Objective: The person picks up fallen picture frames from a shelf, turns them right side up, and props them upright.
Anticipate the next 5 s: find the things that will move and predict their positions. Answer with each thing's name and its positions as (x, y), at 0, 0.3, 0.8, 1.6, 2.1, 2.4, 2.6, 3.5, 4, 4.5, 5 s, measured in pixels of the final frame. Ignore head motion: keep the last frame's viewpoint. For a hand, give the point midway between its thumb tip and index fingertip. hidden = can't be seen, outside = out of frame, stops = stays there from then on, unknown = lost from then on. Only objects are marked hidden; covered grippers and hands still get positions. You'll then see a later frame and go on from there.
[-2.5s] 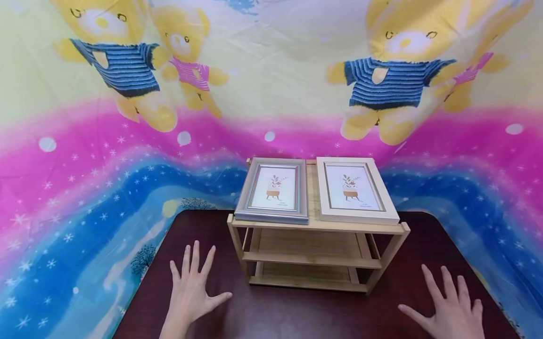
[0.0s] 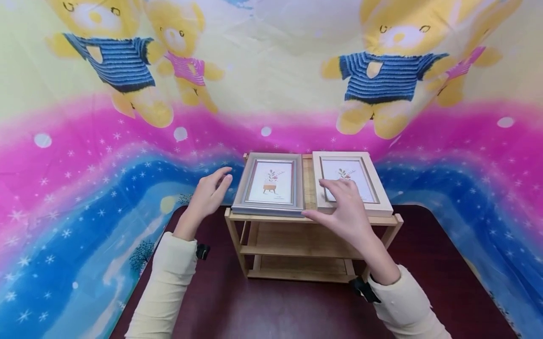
silver-gray picture frame: (271, 183) (271, 183) (271, 183) (270, 179) (268, 175) (268, 172) (268, 171) (269, 165) stops
left hand: (234, 172) (241, 169) (247, 169) (247, 169) (244, 165) (242, 163) (240, 162) (239, 159) (239, 169) stops
right hand: (315, 198) (304, 196) (295, 201) (296, 199) (296, 196) (296, 193) (296, 189) (297, 184) (301, 184) stops

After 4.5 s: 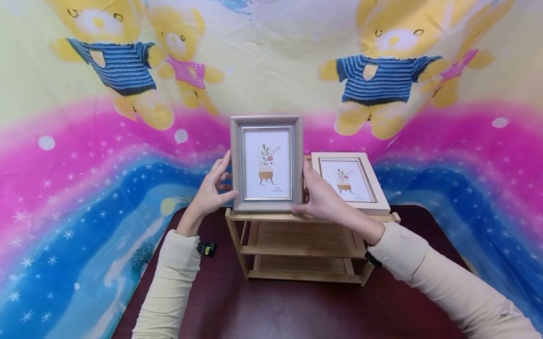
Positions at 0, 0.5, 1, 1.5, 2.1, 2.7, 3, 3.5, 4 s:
left hand: (237, 170) (236, 172) (237, 172) (240, 169) (240, 168) (241, 173) (244, 174) (252, 178) (254, 179)
right hand: (299, 183) (302, 181) (303, 172) (305, 167) (306, 148) (302, 141) (302, 138) (301, 139) (299, 133)

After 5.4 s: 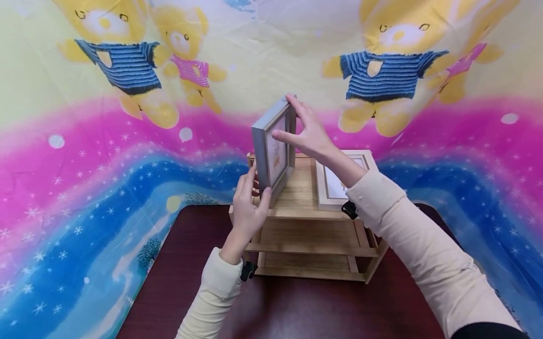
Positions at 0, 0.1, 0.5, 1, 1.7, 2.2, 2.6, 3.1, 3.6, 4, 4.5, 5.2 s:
left hand: (265, 175) (267, 177) (268, 178) (279, 181) (274, 182) (273, 178) (261, 176) (259, 175) (257, 174) (256, 174) (252, 176) (264, 179)
right hand: (283, 112) (280, 112) (278, 116) (270, 120) (270, 121) (267, 121) (266, 122) (259, 124) (255, 129) (263, 133) stops

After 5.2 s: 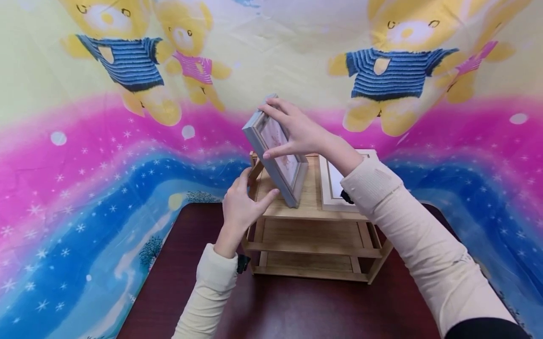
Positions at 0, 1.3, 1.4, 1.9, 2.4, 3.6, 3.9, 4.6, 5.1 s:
left hand: (267, 179) (267, 174) (268, 174) (265, 171) (263, 170) (256, 163) (253, 162) (246, 160) (242, 163)
right hand: (264, 131) (276, 116) (277, 116) (279, 117) (283, 117) (298, 108) (299, 109) (305, 113) (307, 118)

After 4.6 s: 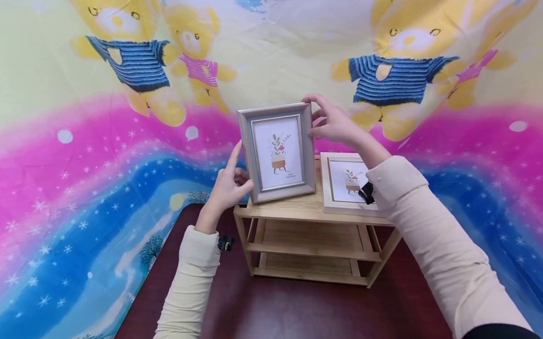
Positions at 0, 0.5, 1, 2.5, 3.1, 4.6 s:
left hand: (250, 161) (245, 163) (241, 166) (264, 190) (319, 196) (347, 192)
right hand: (307, 116) (310, 121) (308, 125) (377, 179) (394, 170) (386, 160)

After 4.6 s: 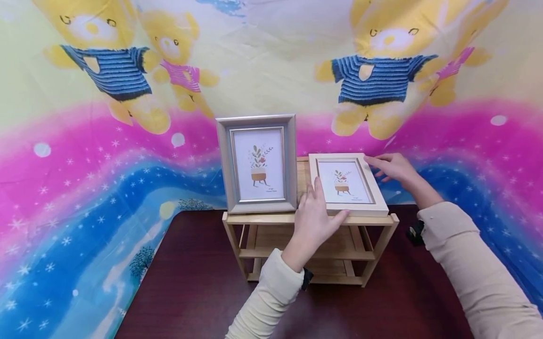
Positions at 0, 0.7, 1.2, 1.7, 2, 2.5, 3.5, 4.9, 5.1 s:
cream wooden picture frame: (344, 183) (343, 183) (344, 181) (347, 177) (347, 174) (348, 169) (353, 163) stops
right hand: (372, 159) (367, 166) (370, 161) (374, 154) (377, 150) (380, 143) (388, 136) (390, 128) (388, 127)

